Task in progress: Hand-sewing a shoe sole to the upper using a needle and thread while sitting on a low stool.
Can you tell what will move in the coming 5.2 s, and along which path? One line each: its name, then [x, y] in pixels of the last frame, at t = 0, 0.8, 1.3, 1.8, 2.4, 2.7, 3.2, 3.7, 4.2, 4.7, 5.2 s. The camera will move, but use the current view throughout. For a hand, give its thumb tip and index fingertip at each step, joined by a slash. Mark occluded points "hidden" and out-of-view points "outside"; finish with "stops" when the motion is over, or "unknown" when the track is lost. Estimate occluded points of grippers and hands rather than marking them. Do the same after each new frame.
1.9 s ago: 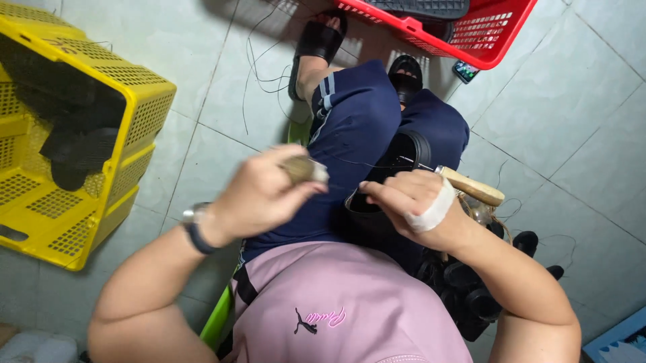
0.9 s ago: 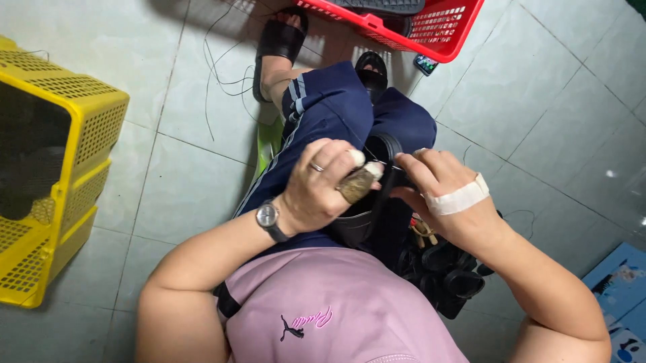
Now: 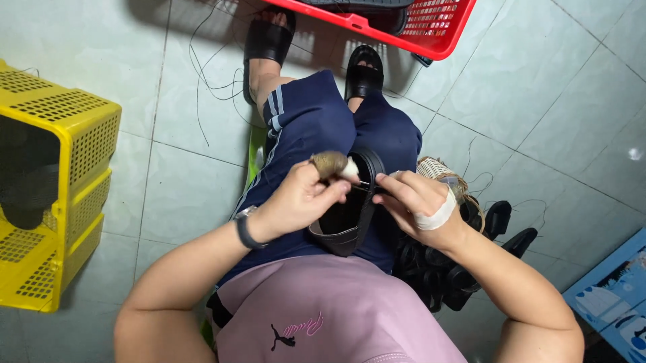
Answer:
black slide sandal: [349, 204] [356, 206] [350, 206] [350, 206] [350, 206] [350, 206] [350, 206] [353, 207] [340, 215] [362, 198] [363, 201]
wooden-handled sewing awl: [389, 190] [405, 208] [400, 218] [406, 207] [412, 194] [434, 212] [415, 188] [391, 184] [390, 197] [389, 209] [387, 215]
dark sewing thread: [357, 187] [370, 203] [356, 211] [397, 188] [374, 150] [381, 183] [357, 181] [363, 181] [241, 197] [273, 196] [303, 195]
left hand: [354, 188]/[359, 178] [372, 211]/[358, 185] [352, 206]/[346, 178] [289, 153]/[268, 93] [376, 79]/[381, 111] [382, 186]/[379, 169] [367, 208]/[364, 150] [380, 209]/[379, 150] [368, 229]/[389, 208] unknown
right hand: [377, 195]/[375, 179] [389, 215]/[385, 201] [371, 227]/[371, 223] [628, 168]/[623, 162] [391, 175]/[383, 163] [415, 206]/[410, 195] [422, 191]/[391, 175] [394, 187]/[383, 176] [391, 231]/[391, 218] [383, 215]/[390, 200] [383, 217]/[384, 206]

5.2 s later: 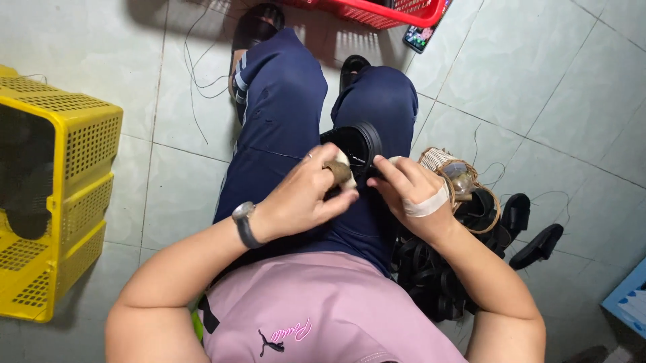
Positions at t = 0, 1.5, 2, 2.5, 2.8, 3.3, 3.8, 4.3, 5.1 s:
wooden-handled sewing awl: [378, 169] hidden [396, 188] [402, 172] [403, 178] [403, 170] [377, 164] [372, 164] [390, 184]
dark sewing thread: [288, 156] [288, 137] [364, 166] [370, 160] [312, 155] [294, 112] [300, 115] [294, 120] [340, 176]
left hand: [355, 192]/[349, 187] [231, 110]/[231, 102] [352, 178]/[377, 135] [362, 184]/[350, 166] [120, 73]/[75, 46] [360, 168]/[341, 152] [356, 173]/[344, 161] [352, 167]/[348, 161] [336, 192]/[328, 180]
right hand: [375, 174]/[374, 158] outside [384, 168]/[377, 152] [373, 172]/[372, 139] [396, 183]/[380, 163] [399, 173]/[375, 155] [370, 170]/[373, 156] [367, 170]/[367, 153] [362, 182]/[354, 179]

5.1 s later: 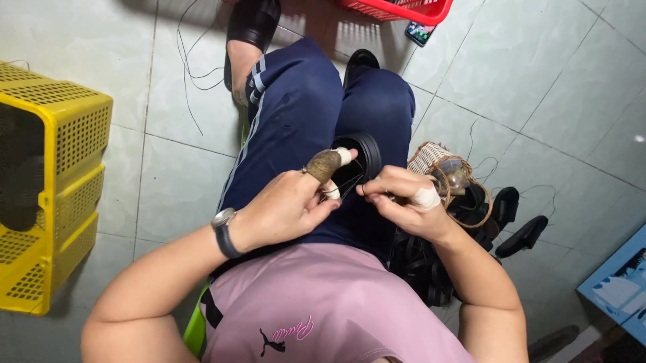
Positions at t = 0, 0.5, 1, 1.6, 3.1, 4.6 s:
wooden-handled sewing awl: [396, 199] [396, 186] [401, 184] [395, 182] [394, 178] hidden
dark sewing thread: [345, 187] [286, 165] [358, 179] [318, 157] [288, 175] [326, 160]
left hand: [345, 207]/[336, 194] [159, 146]/[135, 140] [342, 154]/[340, 160] [244, 115]/[218, 87] [49, 209]/[34, 187] [264, 131]/[274, 89]
right hand: [368, 195]/[360, 192] [383, 182]/[373, 184] [386, 181]/[378, 179] [387, 177]/[379, 173] [383, 174]/[375, 171] [623, 158]/[585, 145]

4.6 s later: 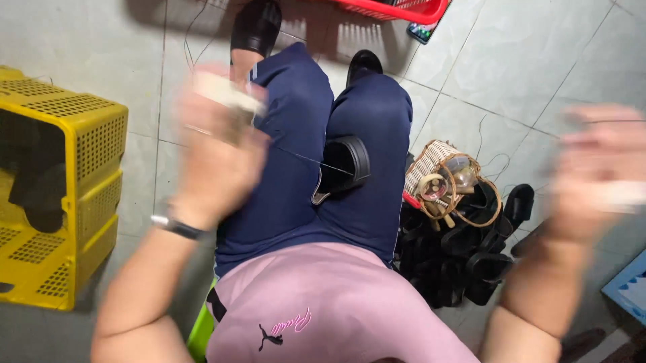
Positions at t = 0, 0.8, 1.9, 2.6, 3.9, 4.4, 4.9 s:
wooden-handled sewing awl: hidden [384, 170] [395, 171] [373, 173] hidden [397, 190] [389, 169]
dark sewing thread: [313, 161] [322, 139] [324, 157] [257, 126] [328, 160] [342, 162] [333, 143]
left hand: [256, 135]/[263, 95] [344, 135]/[357, 115] [356, 179]/[330, 165] [344, 197]/[351, 195] [294, 151]/[284, 136] [331, 176]/[321, 179] [351, 145]/[354, 122]
right hand: [609, 153]/[575, 140] [367, 173]/[351, 153] [394, 181]/[369, 161] [377, 178]/[373, 166] [502, 216]/[505, 218] [378, 186]/[375, 160] [362, 170]/[357, 145]

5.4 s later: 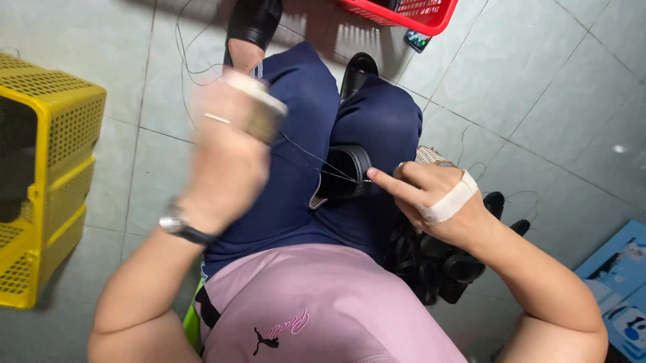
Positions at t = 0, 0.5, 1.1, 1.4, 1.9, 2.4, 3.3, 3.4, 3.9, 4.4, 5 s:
black slide sandal: [341, 174] [354, 174] [336, 176] [338, 186] [360, 197] [369, 199] [369, 207] stops
wooden-handled sewing awl: [396, 185] [403, 182] [407, 225] [392, 219] [387, 214] [386, 222] [412, 243] [416, 249] [382, 244] [390, 241] [400, 238]
dark sewing thread: [315, 156] [286, 134] [288, 209] [288, 209] [367, 224] [389, 235] [370, 230] [369, 227] [368, 248] [350, 208] [400, 238]
left hand: [248, 130]/[248, 96] [365, 200]/[355, 158] [379, 218]/[388, 202] [357, 210]/[373, 201] [333, 221]/[332, 219] [367, 226]/[375, 218] [356, 224]/[354, 199] [345, 209]/[346, 193] [355, 251]/[367, 211] [261, 129]/[231, 95] [393, 196]/[389, 205]
right hand: [405, 186]/[376, 172] [407, 188]/[378, 172] [391, 229]/[393, 213] [381, 223]/[380, 212] [386, 217]/[385, 207] [383, 221]/[383, 209] [392, 249]/[402, 201] [394, 249]/[408, 209] [366, 241]/[360, 235] [605, 233]/[595, 216] [383, 220]/[375, 207]

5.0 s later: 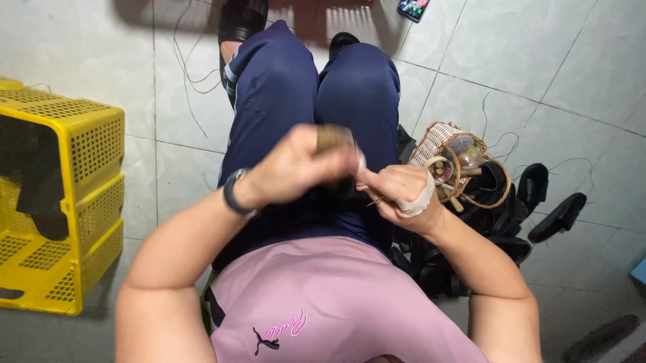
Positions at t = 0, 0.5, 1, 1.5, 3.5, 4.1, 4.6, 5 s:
black slide sandal: [338, 176] [338, 176] [338, 161] [347, 158] [336, 162] [336, 162] [336, 162] [343, 163]
wooden-handled sewing awl: [386, 200] [409, 197] [398, 185] [384, 182] hidden [383, 178] [403, 176] [400, 172]
dark sewing thread: [361, 187] [265, 165] [334, 178] [260, 160] [331, 172] [332, 134] [267, 128] [339, 170]
left hand: [355, 145]/[357, 158] [352, 206]/[353, 196] [329, 185]/[329, 165] [361, 181]/[345, 165] [222, 120]/[204, 88] [316, 74]/[331, 96] [206, 117]/[184, 106] [352, 188]/[343, 160]
right hand: [365, 183]/[353, 169] [389, 198]/[383, 181] [395, 186]/[369, 173] [388, 188]/[368, 170] [587, 138]/[568, 131] [359, 166]/[352, 154] [389, 189]/[374, 169] [399, 177]/[369, 163]

